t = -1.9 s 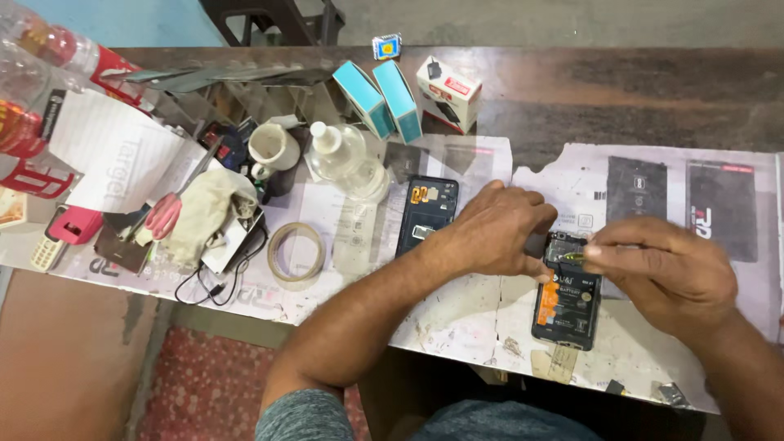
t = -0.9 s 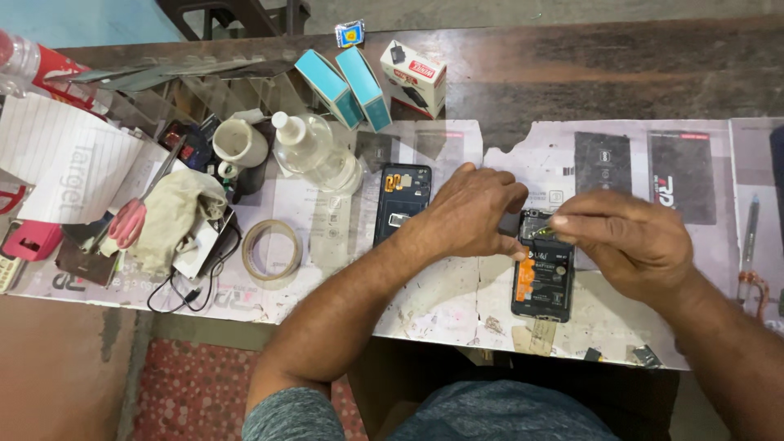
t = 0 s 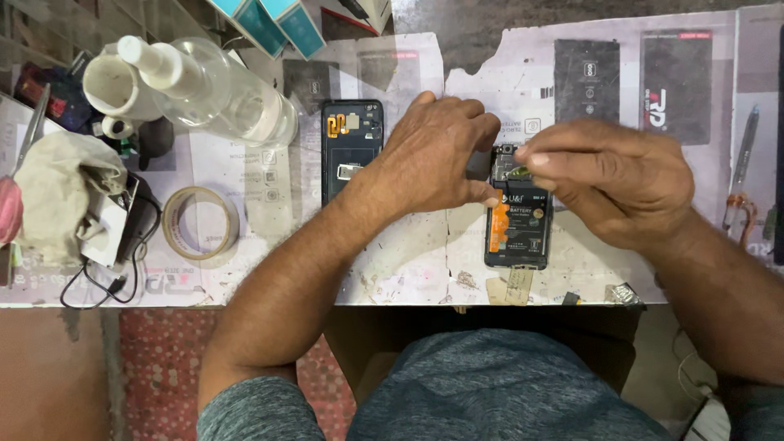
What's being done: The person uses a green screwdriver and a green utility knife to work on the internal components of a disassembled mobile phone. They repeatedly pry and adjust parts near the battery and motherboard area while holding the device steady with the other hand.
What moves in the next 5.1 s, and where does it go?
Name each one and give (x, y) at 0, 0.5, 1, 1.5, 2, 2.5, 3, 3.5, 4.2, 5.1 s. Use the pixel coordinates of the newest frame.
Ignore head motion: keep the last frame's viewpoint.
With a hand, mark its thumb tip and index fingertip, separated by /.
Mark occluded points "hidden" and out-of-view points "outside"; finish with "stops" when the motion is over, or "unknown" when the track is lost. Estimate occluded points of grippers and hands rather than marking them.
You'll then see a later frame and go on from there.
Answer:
green precision screwdriver: (523, 172) (504, 164) (498, 163) (495, 161) (489, 163) (485, 163) (494, 153) (510, 142) (554, 114) (587, 124)
left hand: (492, 209)/(480, 153) (479, 206)/(467, 149) (472, 207)/(458, 149) (466, 208)/(452, 149) (462, 207)/(450, 151) (459, 208)/(447, 152) (460, 210)/(445, 152) (476, 180)/(468, 164) (341, 192)/(336, 177) (473, 200)/(484, 144)
right hand: (542, 182)/(537, 165) (521, 178)/(518, 161) (513, 167)/(506, 151) (506, 174)/(503, 150) (504, 169)/(497, 150) (497, 167)/(493, 144) (509, 153)/(506, 132) (534, 140)/(542, 106) (577, 102)/(591, 74) (600, 114)/(634, 86)

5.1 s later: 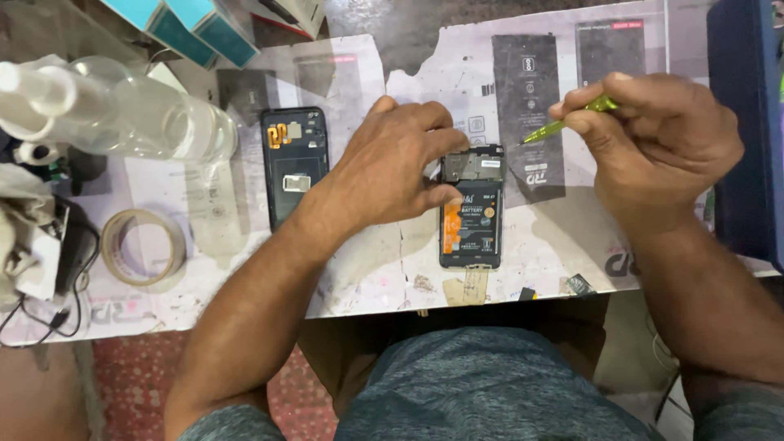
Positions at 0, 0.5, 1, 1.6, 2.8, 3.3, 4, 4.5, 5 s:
green precision screwdriver: (566, 121) (512, 121) (499, 118) (464, 137) (482, 138) (486, 135) (483, 137) (482, 131) (478, 133)
left hand: (456, 203)/(463, 146) (444, 193)/(448, 137) (445, 196)/(437, 133) (444, 197)/(434, 135) (444, 199)/(439, 97) (445, 200)/(440, 99) (441, 200)/(434, 76) (441, 205)/(399, 61) (440, 207)/(403, 70)
right hand: (579, 110)/(611, 81) (523, 124)/(542, 90) (514, 118)/(527, 85) (473, 148)/(472, 126) (495, 141)/(497, 122) (498, 135)/(495, 116) (491, 140)/(498, 116) (493, 139)/(493, 118) (492, 138)/(489, 118)

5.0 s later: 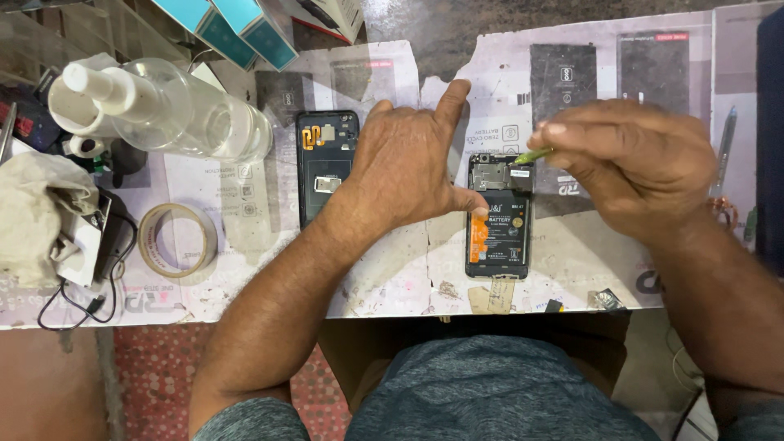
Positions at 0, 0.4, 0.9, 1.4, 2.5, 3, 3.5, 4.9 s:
green precision screwdriver: (537, 154) (535, 158) (534, 154) (534, 157) (532, 154) (526, 160) (528, 158) (589, 122)
left hand: (482, 222)/(452, 83) (482, 224)/(454, 93) (483, 226)/(453, 93) (482, 223)/(456, 99) (484, 228)/(453, 101) (482, 227)/(453, 104) (484, 230)/(452, 105) (385, 175)/(382, 184)
right hand: (549, 159)/(551, 140) (548, 157)/(547, 138) (544, 159)/(543, 143) (546, 161)/(545, 142) (541, 166)/(544, 138) (537, 162)/(535, 143) (536, 162)/(539, 138) (621, 100)/(627, 83)

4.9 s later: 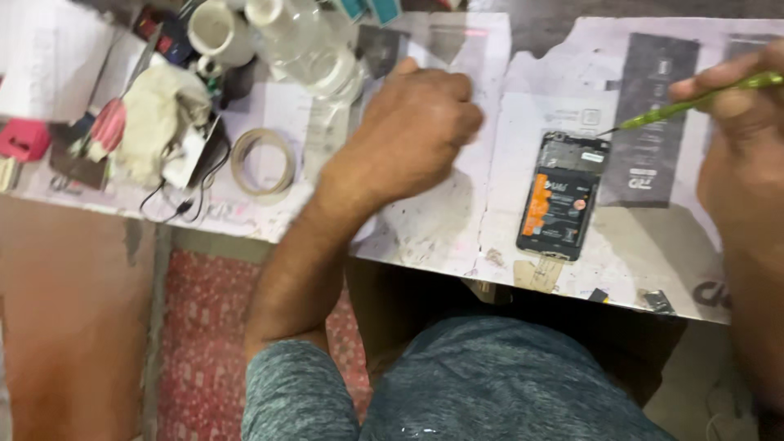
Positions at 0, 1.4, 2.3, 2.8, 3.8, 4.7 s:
green precision screwdriver: (686, 104) (677, 109) (652, 116) (648, 124) (652, 124) (659, 119)
left hand: (463, 132)/(458, 140) (568, 183)/(580, 132) (567, 181)/(580, 131) (568, 180)/(581, 131) (565, 183)/(597, 86) (560, 188)/(574, 130)
right hand: (727, 83)/(739, 66) (699, 95)/(737, 74) (651, 131)/(670, 104) (646, 141)/(663, 113) (662, 126)/(669, 111) (662, 122)/(680, 102)

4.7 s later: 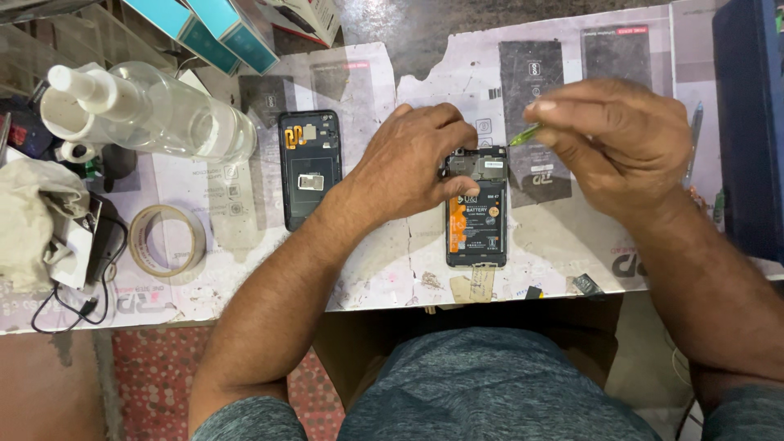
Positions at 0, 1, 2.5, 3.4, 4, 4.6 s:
green precision screwdriver: (529, 132) (532, 130) (530, 139) (531, 141) (541, 131) (543, 142)
left hand: (472, 201)/(470, 144) (475, 201)/(470, 146) (477, 199)/(469, 143) (475, 200)/(471, 149) (474, 202)/(471, 147) (483, 168)/(468, 164)
right hand: (533, 134)/(540, 115) (541, 131)/(544, 113) (535, 147)/(534, 122) (537, 147)/(540, 121) (553, 124)/(553, 100) (562, 128)/(572, 107)

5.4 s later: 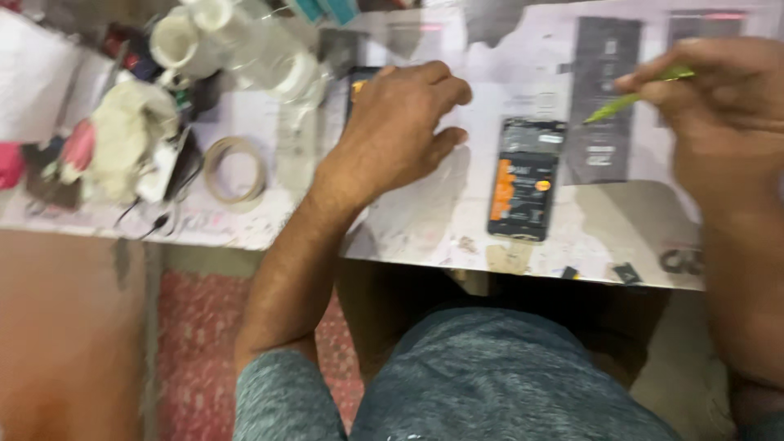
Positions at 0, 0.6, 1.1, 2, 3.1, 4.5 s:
green precision screwdriver: (631, 98) (626, 85) (621, 84) (608, 99) (604, 100) (601, 99)
left hand: (460, 138)/(460, 104) (527, 165)/(542, 113) (527, 165)/(541, 112) (522, 165)/(536, 114) stops
right hand: (655, 82)/(678, 55) (636, 80)/(665, 49) (630, 79)/(660, 47) (612, 100)/(629, 75) (598, 115)/(627, 85) (607, 103)/(617, 80)

